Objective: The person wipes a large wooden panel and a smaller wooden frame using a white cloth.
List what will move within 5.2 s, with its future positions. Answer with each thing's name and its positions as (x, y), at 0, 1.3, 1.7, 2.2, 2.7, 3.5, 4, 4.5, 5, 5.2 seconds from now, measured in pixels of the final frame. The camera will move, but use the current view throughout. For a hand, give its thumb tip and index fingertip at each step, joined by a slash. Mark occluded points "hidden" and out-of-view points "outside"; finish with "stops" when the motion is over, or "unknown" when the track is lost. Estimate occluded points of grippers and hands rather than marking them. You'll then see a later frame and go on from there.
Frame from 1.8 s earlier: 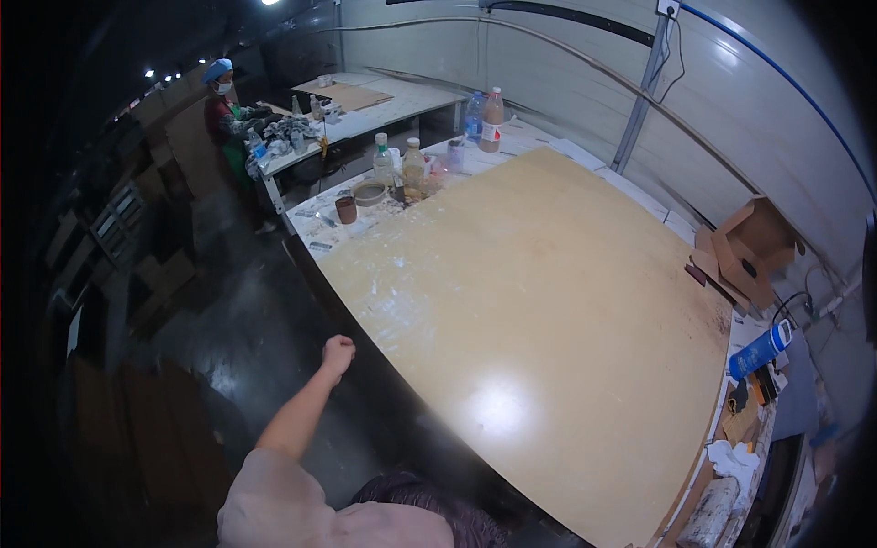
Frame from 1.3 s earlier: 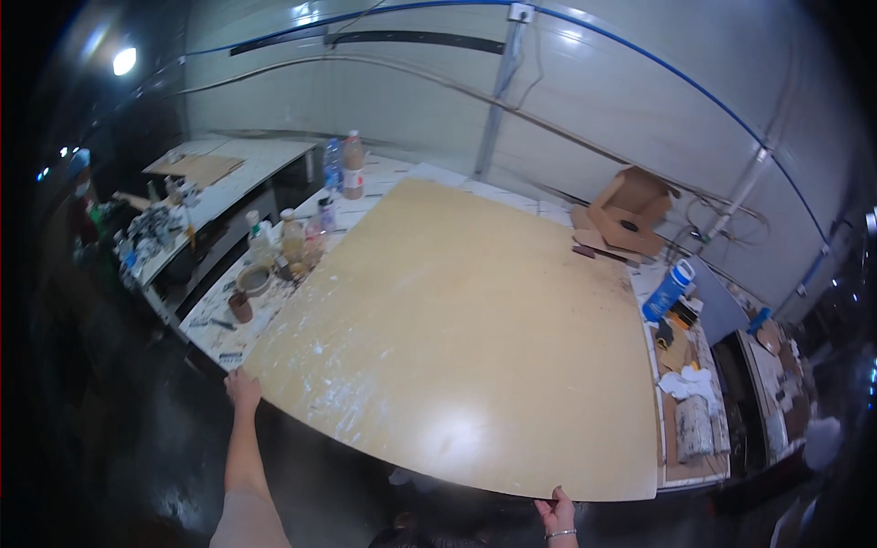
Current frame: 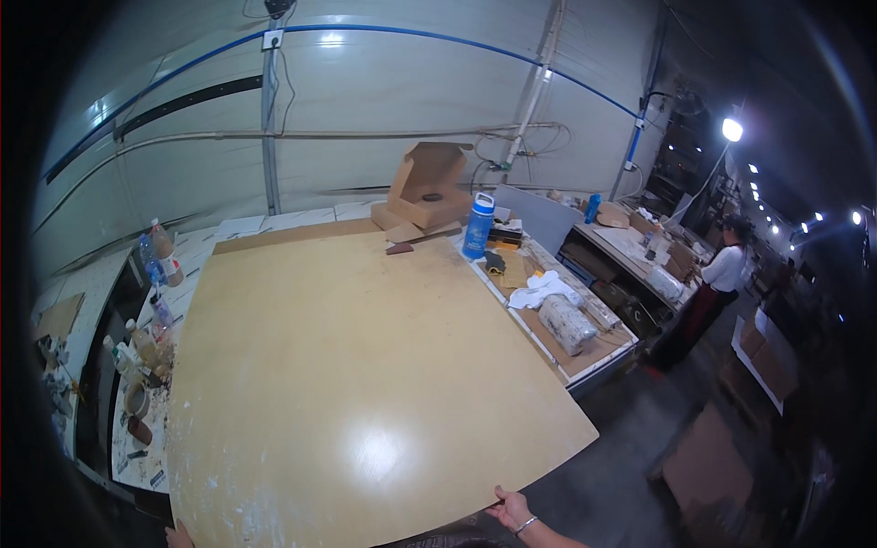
large wooden panel: (349, 370) (354, 395) (337, 410) (311, 412) (303, 407) (275, 400) (267, 404) (285, 427) (288, 453) (291, 463)
left hand: (181, 520)/(172, 528) (183, 543)/outside outside (194, 535)/(187, 534) (189, 520)/(194, 525) (153, 433)/(139, 421) (147, 465)/(143, 460) (205, 526)/(211, 521) outside/(218, 546) outside
right hand: (499, 485)/(492, 484) (512, 500)/(507, 497) (521, 497)/(512, 497) (476, 529)/(470, 529) (419, 547)/(411, 545) outside outside outside outside outside

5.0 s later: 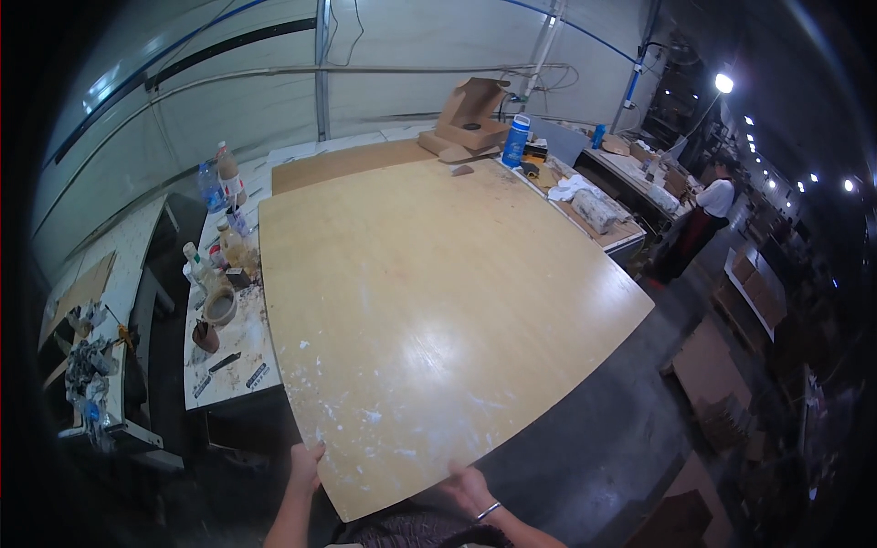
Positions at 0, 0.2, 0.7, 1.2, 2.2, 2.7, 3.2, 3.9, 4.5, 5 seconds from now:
large wooden panel: (418, 295) (422, 302) (426, 317) (446, 326) (486, 329) (517, 345) (556, 366) (542, 386) (517, 405) (521, 401)
left hand: (325, 445)/(328, 437) (325, 454)/(328, 446) (356, 465)/(357, 457) (426, 502)/(423, 507) (334, 392)/(340, 388) (364, 431)/(369, 423) (383, 486)/(393, 477) (376, 523)/(378, 511) (360, 546)/(362, 533) outside/(368, 541)
right hand: (450, 461)/(444, 462) (452, 472)/(445, 472) (483, 471)/(476, 471) (552, 470)/(545, 472) (629, 478)/(619, 478) (655, 475)/(649, 474) (673, 466)/(667, 472) (677, 483)/(670, 491) (667, 479)/(661, 487) (669, 460)/(664, 469)

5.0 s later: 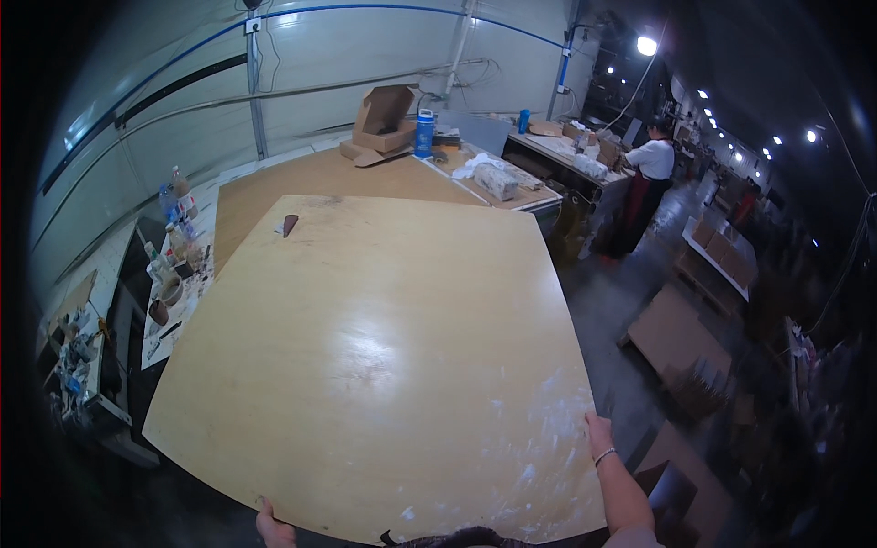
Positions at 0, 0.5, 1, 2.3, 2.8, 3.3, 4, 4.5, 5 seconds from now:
large wooden panel: (384, 342) (374, 341) (369, 323) (339, 312) (324, 309) (321, 321) (341, 329) (356, 330) (421, 349)
left hand: (262, 495)/(270, 486) (270, 506)/(274, 496) (288, 494)/(293, 483) (375, 485)/(385, 480) (192, 437)/(194, 443) (210, 439)/(217, 441) (261, 473)/(266, 472) (297, 499)/(304, 497) (340, 521)/(351, 521)
right hand: (587, 416)/(584, 427) (573, 389)/(571, 400) (559, 350)/(561, 360) (423, 466)/(410, 467) (420, 458)/(406, 456) (446, 449)/(433, 447) (503, 436)/(495, 433) (449, 505)/(438, 503) (479, 495)/(481, 485)

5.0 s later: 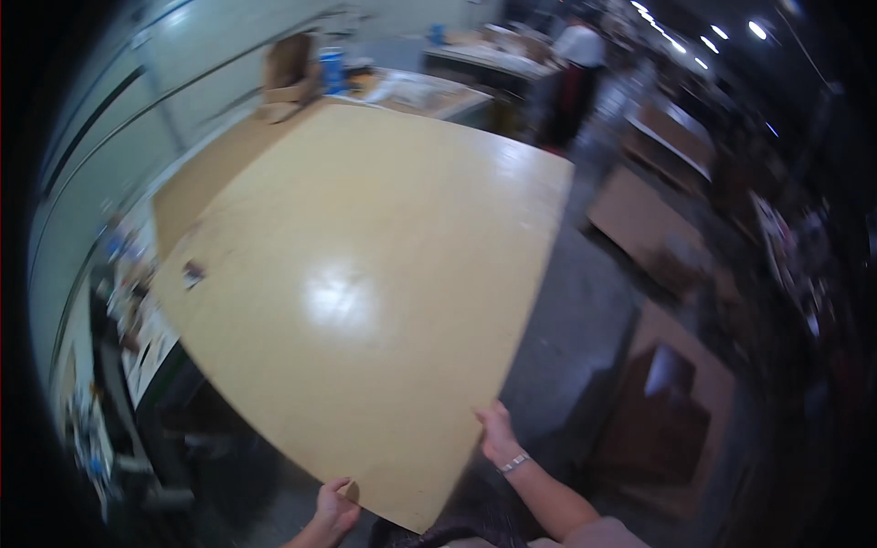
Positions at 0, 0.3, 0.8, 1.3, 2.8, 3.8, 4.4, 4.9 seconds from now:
large wooden panel: (370, 267) (373, 270) (377, 264) (355, 256) (351, 276) (311, 256) (295, 244) (291, 240)
left hand: (348, 476)/(360, 473) (348, 480)/(364, 479) (373, 471)/(388, 474) (255, 371)/(265, 363) (301, 475)/(315, 466) (325, 413)/(331, 394) (345, 339)/(357, 325) (337, 290)/(344, 284)
right hand: (474, 407)/(474, 396) (479, 395)/(482, 390) (519, 388)/(516, 383) (536, 367)/(535, 366) (569, 330)/(567, 329) (496, 220)/(500, 218) (461, 168)/(464, 166) (436, 148)/(440, 143)

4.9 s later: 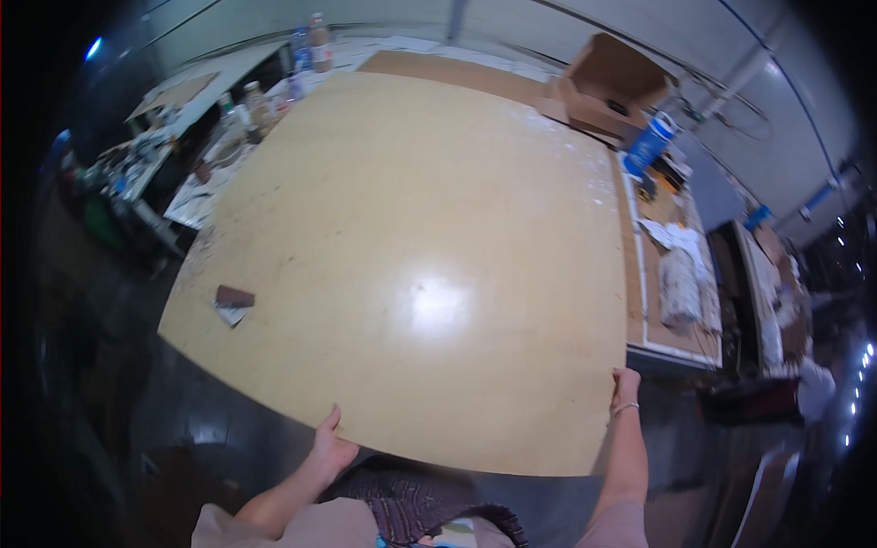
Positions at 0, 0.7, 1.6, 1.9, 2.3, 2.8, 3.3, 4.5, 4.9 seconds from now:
large wooden panel: (425, 247) (407, 249) (429, 219) stops
left hand: (335, 404)/(354, 400) (343, 398)/(358, 403) (477, 396)/(498, 402) (510, 412)/(542, 403) (529, 362)/(526, 346) (582, 352)/(586, 333) (578, 354)/(584, 334) (545, 221)/(532, 213) (587, 138)/(583, 139)
right hand: (612, 372)/(619, 376) (616, 341)/(615, 335) (466, 402)/(482, 375) (558, 404)/(555, 385) (559, 436)/(540, 424) (680, 457)/(674, 455) (694, 390)/(689, 391) (671, 172)/(666, 174) (604, 142)/(602, 141)

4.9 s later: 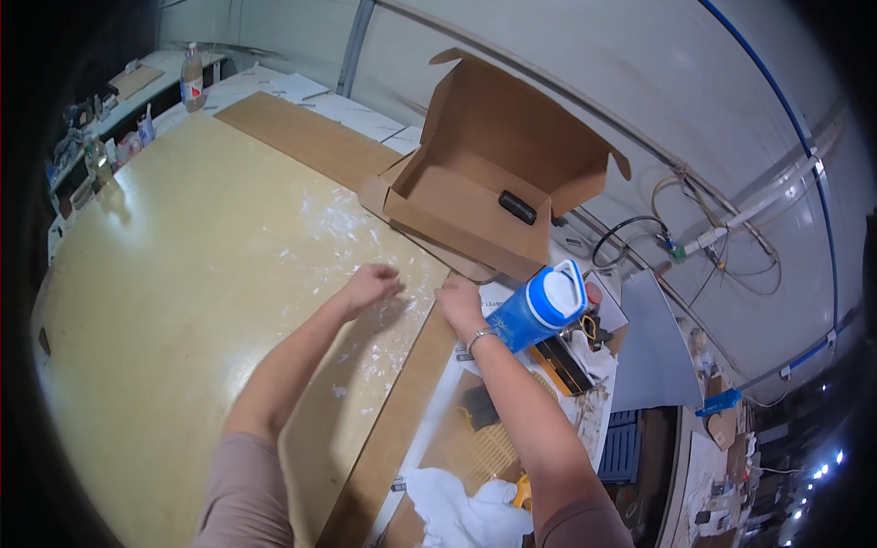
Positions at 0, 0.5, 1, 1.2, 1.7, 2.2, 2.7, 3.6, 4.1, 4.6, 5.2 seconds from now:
large wooden panel: (206, 301) (206, 301) (206, 301) (206, 301) (206, 301) (206, 301) (206, 301) (178, 333) (192, 321) (203, 310) (219, 318)
open cardboard box: (491, 175) (481, 180) (484, 162) (492, 162) (462, 155) (397, 184) (403, 193) stops
left hand: (398, 281)/(399, 279) (421, 239)/(423, 235) (445, 220)/(444, 222) (443, 210)/(445, 205) (396, 212)/(400, 205) (331, 295)/(338, 292) unknown
right hand: (438, 292)/(442, 287) (468, 245)/(466, 230) (479, 208)/(478, 200) (475, 205)/(478, 198) (446, 204)/(443, 204) (372, 274)/(369, 271) (398, 468)/(389, 448) outside outside outside outside/(163, 544)

